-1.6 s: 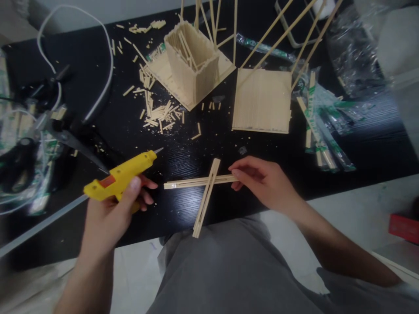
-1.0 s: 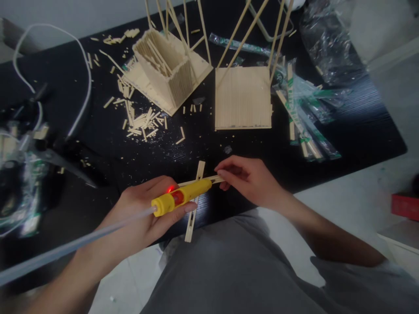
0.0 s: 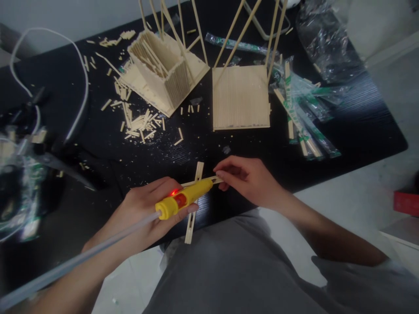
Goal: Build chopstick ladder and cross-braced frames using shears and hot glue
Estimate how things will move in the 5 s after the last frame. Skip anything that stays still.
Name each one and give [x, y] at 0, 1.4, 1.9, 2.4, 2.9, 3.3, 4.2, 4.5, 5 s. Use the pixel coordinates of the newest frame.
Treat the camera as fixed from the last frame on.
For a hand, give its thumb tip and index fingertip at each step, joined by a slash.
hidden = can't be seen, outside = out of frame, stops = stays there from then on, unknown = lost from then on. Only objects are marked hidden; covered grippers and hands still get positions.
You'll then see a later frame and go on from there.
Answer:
yellow hot glue gun: [185, 197] [180, 198] [181, 202] [182, 199] [103, 188] [121, 192] [127, 191] [131, 191] [132, 190]
left hand: [194, 206]/[182, 207] [191, 205]/[176, 209] [192, 208]/[184, 205] [192, 207]/[184, 204] [138, 186]/[131, 190] [153, 191]/[145, 195] [155, 191]/[150, 194] stops
right hand: [215, 173]/[215, 175] [214, 174]/[215, 174] [215, 174]/[215, 174] [214, 174]/[215, 174] [215, 174]/[215, 174] [215, 173]/[217, 174] [148, 264]/[174, 200] [146, 247]/[178, 194] [142, 242]/[173, 192]

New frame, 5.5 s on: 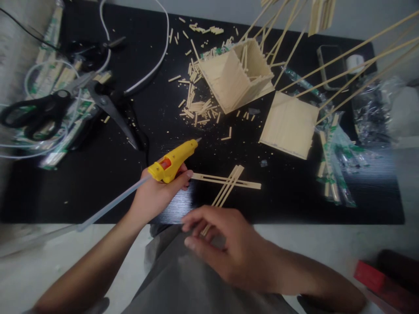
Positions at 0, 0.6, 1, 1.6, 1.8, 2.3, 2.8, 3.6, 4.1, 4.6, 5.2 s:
cross-shaped chopstick frame: [230, 183] [215, 203] stops
right hand: [186, 240]/[178, 225] [208, 180]/[196, 161] [206, 182]/[197, 163] [209, 183]/[198, 163] [210, 182]/[197, 163] [212, 179]/[199, 162] [212, 178]/[199, 163] [212, 177]/[199, 164] [211, 177]/[198, 163] [208, 177]/[199, 164] [208, 177]/[199, 164]

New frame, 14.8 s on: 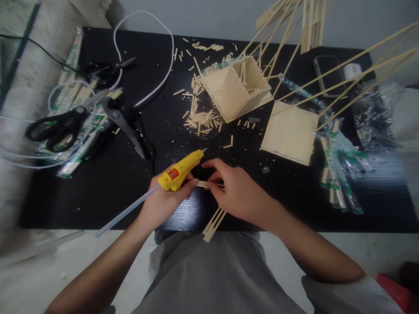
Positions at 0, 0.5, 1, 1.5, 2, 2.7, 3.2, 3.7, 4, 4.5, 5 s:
yellow hot glue gun: [180, 170] [183, 172] [182, 172] [176, 170] [172, 165] [192, 134] [189, 138] [187, 136] stops
cross-shaped chopstick frame: [219, 208] [219, 209] [219, 209] [219, 209] [234, 191] [234, 189] [233, 188] [236, 183] [237, 181] [236, 174] [237, 175]
left hand: [198, 180]/[192, 180] [200, 181]/[194, 181] [200, 182]/[194, 182] [195, 175]/[192, 178] [193, 170]/[190, 175] [210, 145]/[201, 151] [207, 148]/[200, 153] [207, 146]/[199, 151] [205, 145]/[197, 150] [210, 153]/[198, 149] [207, 155]/[199, 149]
right hand: [211, 183]/[201, 169] [210, 182]/[200, 169] [210, 182]/[200, 171] [209, 183]/[202, 173] [226, 170]/[217, 164] [225, 200]/[226, 181] [218, 189]/[222, 185] [219, 184]/[223, 184] [220, 181]/[224, 180] [222, 170]/[226, 170] [231, 160]/[231, 161]

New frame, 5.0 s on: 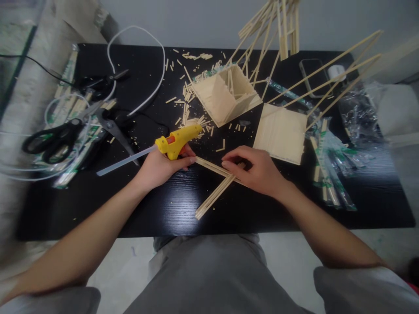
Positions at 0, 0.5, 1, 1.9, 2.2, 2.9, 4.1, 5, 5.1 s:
yellow hot glue gun: [177, 141] [180, 140] [180, 141] [171, 139] [168, 141] [165, 135] [170, 138] [145, 136] [143, 132]
cross-shaped chopstick frame: [229, 178] [231, 178] [227, 175] [226, 184] [224, 182] [223, 174] [219, 172] [226, 168] [227, 169]
left hand: [199, 160]/[191, 154] [200, 157]/[191, 152] [203, 160]/[192, 153] [195, 160]/[188, 153] [194, 164]/[185, 156] [192, 153]/[181, 147] [196, 155]/[185, 150] [185, 158]/[169, 150] [183, 152]/[167, 144]
right hand: [223, 163]/[224, 165] [231, 172]/[235, 164] [237, 170]/[238, 167] [226, 193]/[224, 176] [228, 181]/[229, 166] [219, 166]/[227, 155] [219, 177]/[222, 148] [224, 180]/[231, 146] [225, 183]/[234, 146]

